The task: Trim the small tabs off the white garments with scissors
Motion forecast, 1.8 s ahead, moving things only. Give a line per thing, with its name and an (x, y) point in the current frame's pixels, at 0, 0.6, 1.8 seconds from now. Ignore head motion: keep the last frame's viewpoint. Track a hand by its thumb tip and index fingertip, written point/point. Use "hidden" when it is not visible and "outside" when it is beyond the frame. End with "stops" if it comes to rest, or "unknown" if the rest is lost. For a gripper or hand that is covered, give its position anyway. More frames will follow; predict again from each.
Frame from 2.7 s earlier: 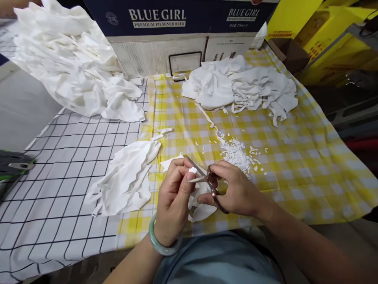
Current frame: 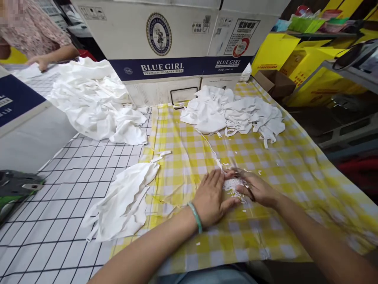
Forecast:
metal scissors: (239, 174) (157, 153) (192, 179)
white garment with straps: (123, 197) (123, 197) (160, 187)
pile of small white fabric clippings: (234, 186) (231, 179) (231, 179)
left hand: (230, 191)/(221, 170) (155, 195)/(156, 193) (163, 227)/(174, 226)
right hand: (231, 184)/(225, 174) (165, 158)/(165, 152) (176, 192)/(189, 180)

